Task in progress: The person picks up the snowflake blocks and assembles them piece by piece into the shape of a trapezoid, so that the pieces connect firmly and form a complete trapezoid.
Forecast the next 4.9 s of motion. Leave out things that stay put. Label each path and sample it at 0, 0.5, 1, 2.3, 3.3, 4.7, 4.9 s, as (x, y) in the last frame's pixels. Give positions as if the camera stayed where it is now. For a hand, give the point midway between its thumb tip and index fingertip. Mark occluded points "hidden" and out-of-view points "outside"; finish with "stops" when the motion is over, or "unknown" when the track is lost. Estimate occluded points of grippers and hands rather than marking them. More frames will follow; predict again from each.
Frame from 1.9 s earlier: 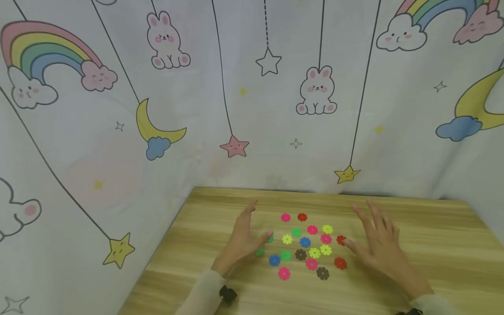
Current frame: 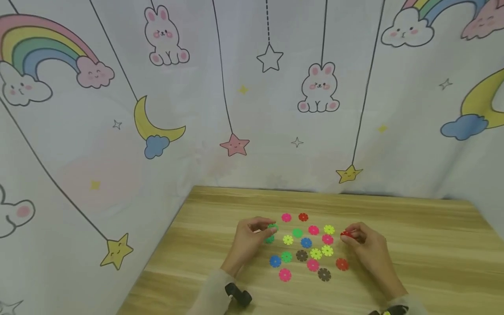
green snowflake block: (272, 227) (295, 206) (302, 214) (294, 212) (300, 215) (293, 210) (294, 211)
red snowflake block: (346, 234) (324, 210) (315, 212) (301, 208) (309, 213) stops
yellow snowflake block: (328, 229) (328, 229) (328, 229) (328, 229) (330, 230) (322, 210) (319, 211)
left hand: (272, 224) (291, 202) (298, 208) (291, 209) (296, 212) stops
right hand: (336, 231) (322, 209) (312, 212) (325, 203) (322, 226) (316, 208) (313, 209)

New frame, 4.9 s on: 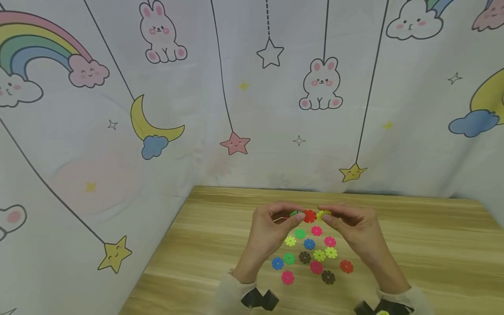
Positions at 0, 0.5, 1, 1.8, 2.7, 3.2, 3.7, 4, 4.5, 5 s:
green snowflake block: (296, 214) (297, 215) (298, 218) hidden (296, 240) stops
red snowflake block: (310, 216) (311, 219) (312, 221) (310, 233) (301, 230) (302, 230) (302, 231) stops
yellow snowflake block: (322, 214) (320, 216) (321, 219) (317, 222) (308, 222) (309, 221) (309, 224) stops
pink snowflake block: (330, 242) (330, 242) (330, 242) (330, 242) (329, 241) (332, 240) (334, 221) (331, 218) (324, 222) (323, 224)
left hand: (299, 212) (301, 214) (303, 216) (311, 221) (304, 216) stops
right hand: (316, 211) (314, 213) (313, 217) (314, 223) (323, 235) (325, 235) (327, 219) (325, 219) (318, 223) (315, 225)

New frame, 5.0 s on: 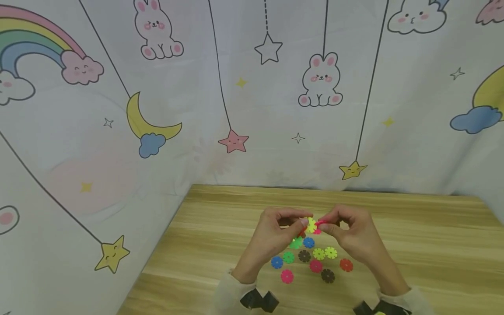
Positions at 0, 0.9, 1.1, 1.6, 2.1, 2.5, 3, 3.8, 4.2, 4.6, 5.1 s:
green snowflake block: (296, 242) (291, 238) (293, 247) (289, 249) (288, 246) (290, 247) (290, 248) (289, 250) hidden hidden hidden
yellow snowflake block: (310, 225) (306, 221) (305, 228) (297, 223) (296, 222) (298, 223) (299, 224) (301, 226) (299, 229) (301, 230) (302, 233)
pink snowflake block: (322, 223) (317, 219) (314, 220) (312, 224) (308, 223) (309, 224) (310, 226) (311, 228) (311, 229) (314, 229) (315, 233)
yellow snowflake block: (331, 253) (331, 253) (331, 253) (331, 253) (330, 253) (330, 252) (331, 253) (332, 232) (328, 230) (325, 232) (324, 234)
left hand: (305, 218) (301, 213) (304, 215) (305, 213) (305, 212) (307, 214) (308, 216) (308, 219) (307, 221) (309, 223) (312, 226)
right hand: (315, 225) (313, 219) (312, 221) (310, 220) (321, 243) (322, 248) (324, 253) (323, 226) (321, 225) (318, 227) (316, 229)

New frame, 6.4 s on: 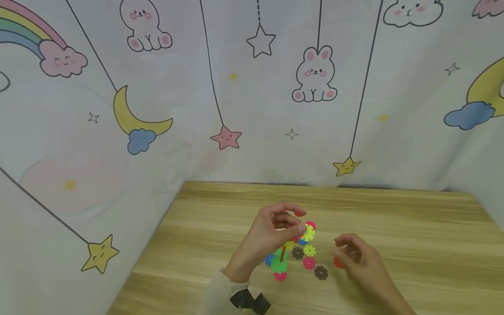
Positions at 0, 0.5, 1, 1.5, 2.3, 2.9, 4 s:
green snowflake block: (280, 265) (273, 264) (271, 266) (270, 268) (270, 266) (271, 270) (272, 274)
red snowflake block: (283, 254) (279, 254) (278, 256) (277, 257) (276, 256) (278, 259) (276, 263)
yellow snowflake block: (289, 245) (286, 246) (285, 248) (285, 250) (284, 248) (286, 250) (284, 256)
pink snowflake block: (298, 239) (296, 241) (296, 242) (295, 244) (294, 242) (296, 246) (296, 253)
yellow snowflake block: (308, 232) (307, 236) (307, 240) (308, 243) (307, 241) (309, 245) (306, 249)
red snowflake block: (339, 261) (339, 260) (336, 252) (332, 249) (323, 238) (319, 238) (316, 242)
left hand: (301, 220) (301, 222) (302, 226) (303, 228) (301, 230) (303, 233) (309, 229)
right hand: (328, 242) (328, 252) (325, 251) (326, 246) (321, 237) (318, 241) (315, 242)

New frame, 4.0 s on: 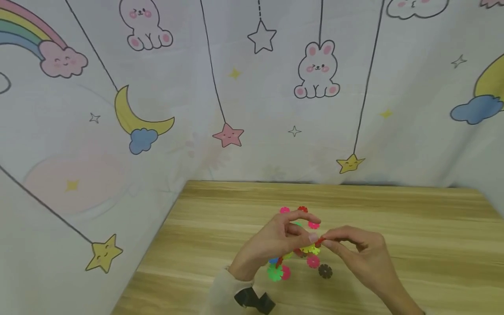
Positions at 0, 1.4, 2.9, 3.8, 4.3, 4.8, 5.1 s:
green snowflake block: (276, 273) (266, 264) (267, 266) (266, 264) (265, 266) (264, 279) (265, 279)
red snowflake block: (280, 262) (269, 255) (270, 258) (269, 256) (269, 257) (267, 267) (268, 267)
yellow snowflake block: (287, 255) hidden hidden hidden (276, 251) (272, 257) (273, 257)
pink snowflake block: (299, 251) hidden hidden hidden hidden (280, 250) (281, 251)
yellow snowflake block: (310, 248) (297, 240) (300, 245) (297, 244) (295, 244) (290, 248) (290, 248)
red snowflake block: (320, 241) (308, 232) (313, 239) hidden hidden (299, 241) (300, 240)
brown snowflake block: (325, 271) (329, 259) (326, 238) (319, 234) (315, 234) (310, 237) (309, 234)
left hand: (313, 228) (302, 219) (307, 223) (305, 223) stops
right hand: (319, 240) (319, 256) (319, 232) (312, 228) (313, 230) (315, 226) (311, 232)

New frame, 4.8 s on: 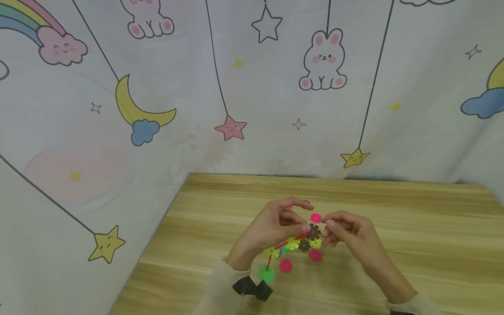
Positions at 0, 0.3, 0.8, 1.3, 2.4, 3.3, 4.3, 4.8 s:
green snowflake block: (266, 274) (267, 273) (276, 276) (279, 278) (274, 276) (275, 282) (285, 295) (284, 301)
red snowflake block: (269, 262) (270, 261) (277, 263) (279, 265) (274, 262) (276, 269) (283, 281) (282, 286)
yellow snowflake block: (274, 252) (275, 251) (277, 251) (279, 252) (276, 249) (277, 255) (281, 267) (281, 273)
pink snowflake block: (283, 245) (284, 245) (285, 242) (286, 243) (284, 241) (286, 247) (287, 257) (286, 262)
yellow snowflake block: (292, 243) (293, 243) (295, 236) (295, 236) (295, 236) (296, 240) (295, 249) (294, 254)
brown snowflake block: (313, 232) (313, 230) (311, 220) (312, 221) (313, 221) (312, 227) (310, 235) (306, 241)
yellow snowflake block: (316, 243) (316, 243) (315, 243) (317, 242) (326, 224) (323, 225) (318, 227) (318, 229)
right hand: (318, 221) (314, 227) (309, 238) (311, 235) (321, 221) (319, 227) (314, 228) (312, 232)

